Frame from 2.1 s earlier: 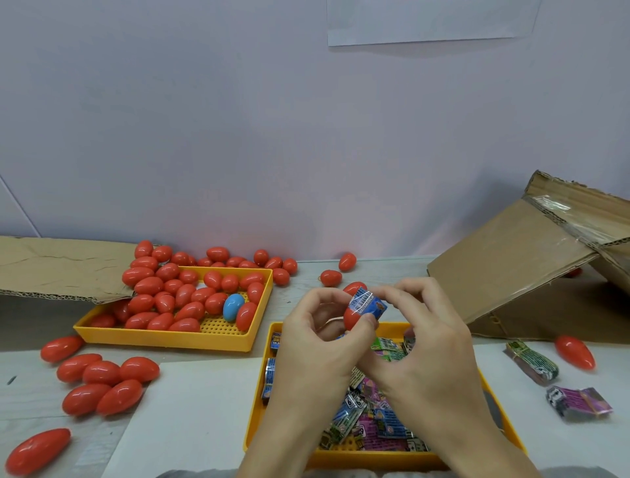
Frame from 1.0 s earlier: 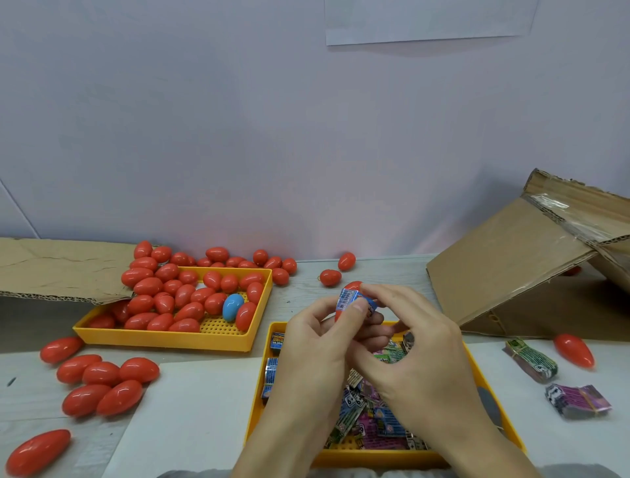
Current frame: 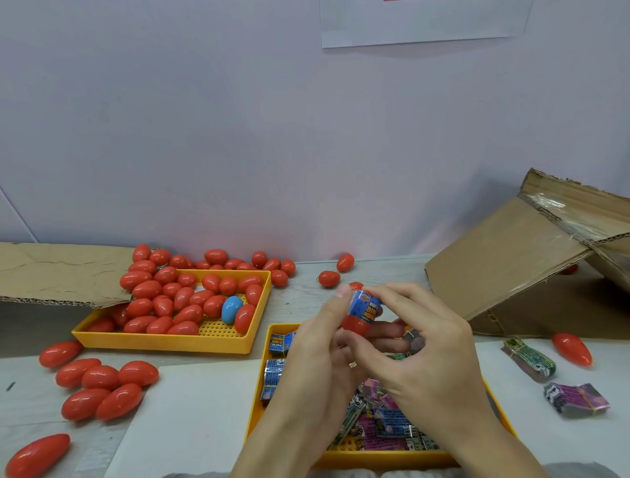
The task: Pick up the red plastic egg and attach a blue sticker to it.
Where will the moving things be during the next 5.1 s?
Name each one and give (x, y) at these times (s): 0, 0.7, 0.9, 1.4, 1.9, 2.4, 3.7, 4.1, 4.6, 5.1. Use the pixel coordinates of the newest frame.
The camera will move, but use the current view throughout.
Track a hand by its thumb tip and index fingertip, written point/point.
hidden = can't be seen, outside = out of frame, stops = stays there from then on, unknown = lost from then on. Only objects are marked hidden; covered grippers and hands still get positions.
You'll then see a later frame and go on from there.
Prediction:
red plastic egg: (360, 314) (364, 312) (365, 314) (364, 314) (357, 314) (366, 311) (371, 306) (356, 308) (366, 310) (342, 313)
blue sticker sleeve: (364, 306) (366, 305) (367, 308) (365, 308) (358, 307) (373, 312) (372, 304) (356, 306) (367, 304) (342, 307)
left hand: (364, 289)/(390, 311) (354, 294)/(393, 306) (358, 292)/(394, 313) (354, 294)/(394, 311) (381, 305)/(399, 331) (372, 300)/(386, 293) (371, 298)/(374, 295) (380, 305)/(359, 299) (359, 296)/(381, 301) (334, 304)/(368, 296)
right hand: (348, 332)/(354, 287) (349, 331)/(358, 289) (347, 332)/(357, 290) (346, 335)/(359, 292) (359, 337)/(354, 298) (357, 333)/(353, 295) (365, 328)/(356, 288) (362, 326)/(352, 292) (354, 334)/(355, 285) (379, 319)/(366, 277)

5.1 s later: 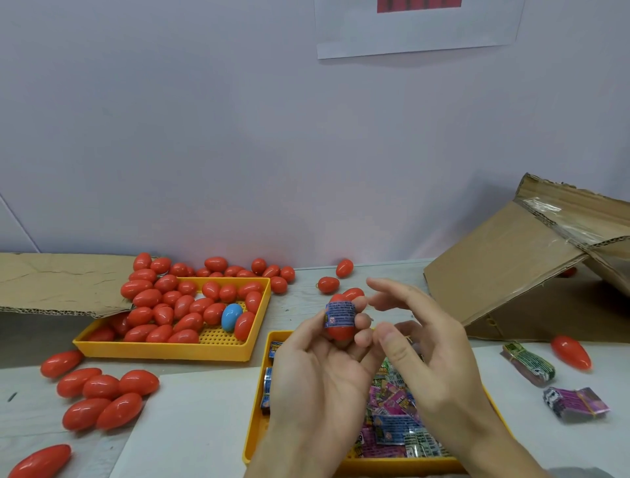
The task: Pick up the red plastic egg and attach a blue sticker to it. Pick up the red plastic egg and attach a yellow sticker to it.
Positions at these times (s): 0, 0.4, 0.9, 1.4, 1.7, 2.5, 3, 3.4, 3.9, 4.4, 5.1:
red plastic egg: (341, 320) (357, 314) (371, 316) (372, 317) (372, 315) (372, 297) (600, 176) hidden hidden hidden hidden
blue sticker sleeve: (341, 314) (358, 310) (372, 313) (373, 314) (373, 314) (372, 294) hidden hidden hidden hidden hidden
red plastic egg: (353, 295) (353, 295) (353, 295) (353, 295) (353, 295) (353, 295) (353, 295) (353, 295) (353, 295) (351, 301) (347, 310)
left hand: (333, 312)/(366, 302) (355, 309)/(361, 297) (374, 315)/(385, 316) (377, 306)/(408, 329) (380, 308)/(407, 323) (354, 289)/(379, 292) (330, 317)/(351, 309) (326, 318)/(350, 316) (365, 281)/(364, 284) (356, 283)/(355, 281) (353, 318)/(355, 298)
right hand: (377, 326)/(364, 285) (364, 337)/(361, 286) (360, 341)/(354, 294) (368, 342)/(358, 294) (366, 341)/(357, 295) (363, 306)/(363, 283) (558, 165)/(518, 165) (378, 304)/(352, 293) (414, 317)/(392, 326) (423, 309)/(402, 318) (363, 302)/(344, 303)

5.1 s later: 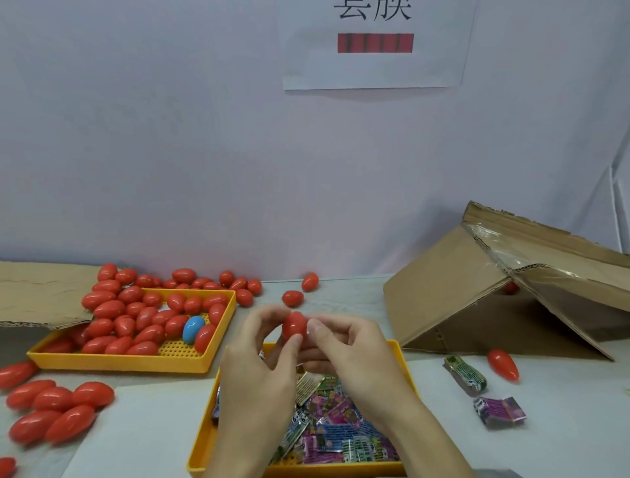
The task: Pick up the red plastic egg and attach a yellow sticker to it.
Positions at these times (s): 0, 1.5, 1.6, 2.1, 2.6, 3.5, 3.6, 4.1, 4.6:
red plastic egg: (294, 327) (289, 330) (290, 329) (270, 314) (269, 315) (252, 327) (246, 329) (245, 331) (268, 356)
yellow sticker sleeve: (307, 386) (307, 386) (307, 386) (307, 386) (307, 386) (307, 386) (307, 386) (296, 393) (300, 342)
left hand: (299, 334)/(299, 316) (304, 338)/(281, 304) (302, 338)/(283, 304) (257, 316)/(270, 300) (251, 309)/(277, 308) (260, 318)/(271, 320) (260, 316)/(262, 316) (255, 317)/(255, 315) (284, 349)/(282, 357)
right hand: (309, 319)/(291, 321) (293, 324)/(267, 314) (293, 324)/(266, 312) (312, 320)/(286, 314) (292, 326)/(287, 300) (313, 346)/(301, 342) (319, 354)/(309, 354) (286, 386)/(285, 382) (301, 337)/(295, 341)

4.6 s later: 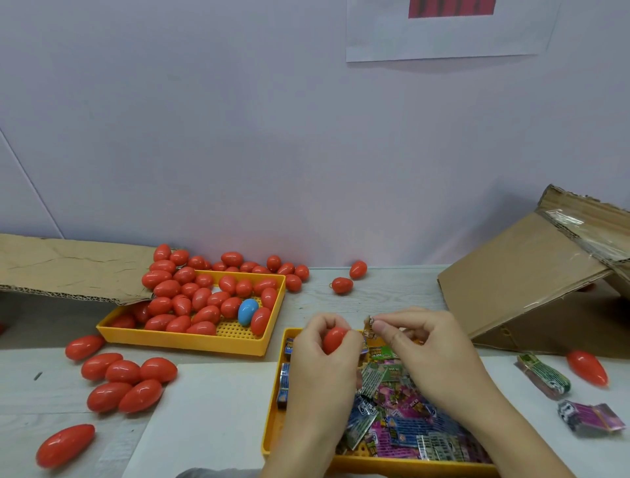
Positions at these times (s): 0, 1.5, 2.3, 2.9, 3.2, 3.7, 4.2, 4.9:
red plastic egg: (335, 340) (330, 335) (342, 338) (333, 335) (333, 335) (338, 334) (361, 322) (359, 317)
yellow sticker sleeve: (369, 327) (377, 322) (387, 315) (373, 321) (373, 318) (386, 320) (396, 301) (379, 303)
left hand: (352, 333)/(353, 342) (375, 318)/(372, 324) (379, 309)/(386, 341) (361, 308)/(372, 325) (360, 307)/(371, 323) (376, 311)/(374, 321) (377, 320)/(378, 302) (384, 320)/(369, 304)
right hand: (370, 322)/(366, 325) (385, 315)/(377, 314) (393, 304)/(374, 315) (378, 305)/(366, 332) (378, 314)/(370, 323) (387, 309)/(377, 321) (403, 296)/(396, 305) (386, 307)/(381, 307)

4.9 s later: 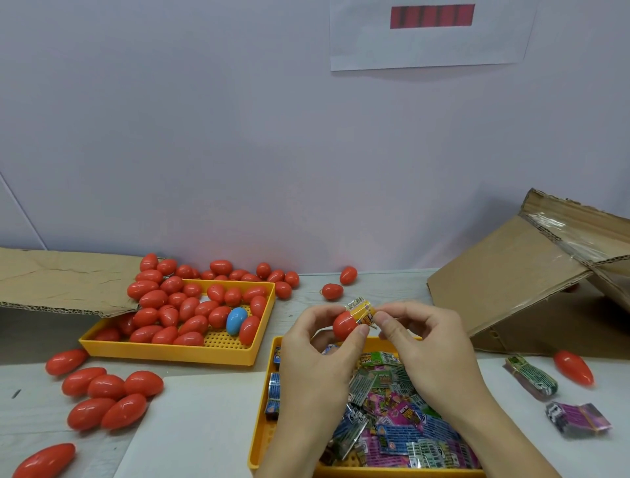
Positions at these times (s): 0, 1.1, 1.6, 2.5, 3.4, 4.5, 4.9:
red plastic egg: (346, 324) (362, 323) (361, 321) (360, 321) (353, 325) (348, 326) (343, 329)
yellow sticker sleeve: (361, 311) (378, 317) (379, 318) (379, 319) (366, 317) (360, 316) (351, 318)
left hand: (371, 327)/(356, 311) (381, 333)/(370, 308) (376, 332)/(365, 306) (377, 332)/(365, 306) (370, 324)/(370, 307) (363, 319)/(357, 314) (367, 319)/(348, 315)
right hand: (373, 314)/(368, 314) (385, 302)/(371, 308) (388, 302)/(373, 308) (389, 306)/(371, 302) (370, 315)/(362, 313) (346, 345)/(352, 302) (343, 347)/(341, 306)

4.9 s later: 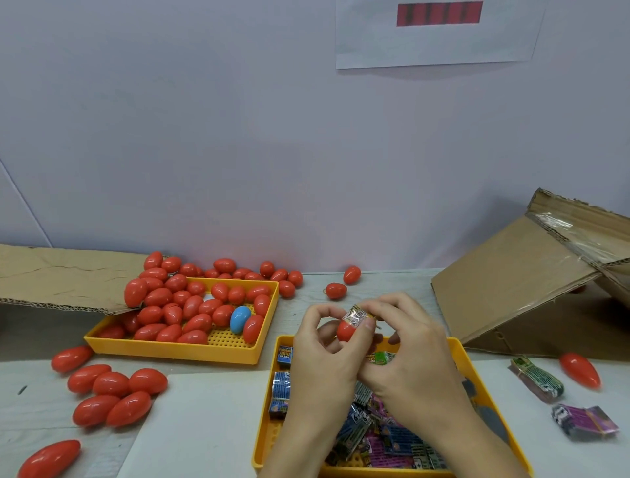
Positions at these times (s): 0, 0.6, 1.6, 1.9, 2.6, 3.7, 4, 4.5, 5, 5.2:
red plastic egg: (348, 328) (351, 327) (347, 331) (344, 332) (370, 334) (352, 379) (350, 374) (352, 386) (349, 364) (345, 363)
yellow sticker sleeve: (356, 317) (358, 315) (353, 319) (352, 319) (377, 322) (343, 362) (350, 360) (347, 363) (345, 365) (342, 365)
left hand: (372, 319)/(353, 315) (371, 320)/(354, 314) (368, 321)/(348, 317) (366, 323)/(346, 317) (395, 323)/(372, 322) (363, 360)/(379, 388) (369, 364)/(385, 396) (354, 352)/(387, 386) (375, 360)/(387, 379) (367, 354)/(382, 381)
right hand: (348, 346)/(346, 305) (352, 350)/(348, 299) (342, 346)/(346, 297) (340, 344)/(347, 298) (372, 357)/(373, 316) (358, 398)/(339, 348) (364, 389)/(345, 343) (345, 390)/(340, 339) (355, 383)/(342, 338) (358, 388)/(341, 341)

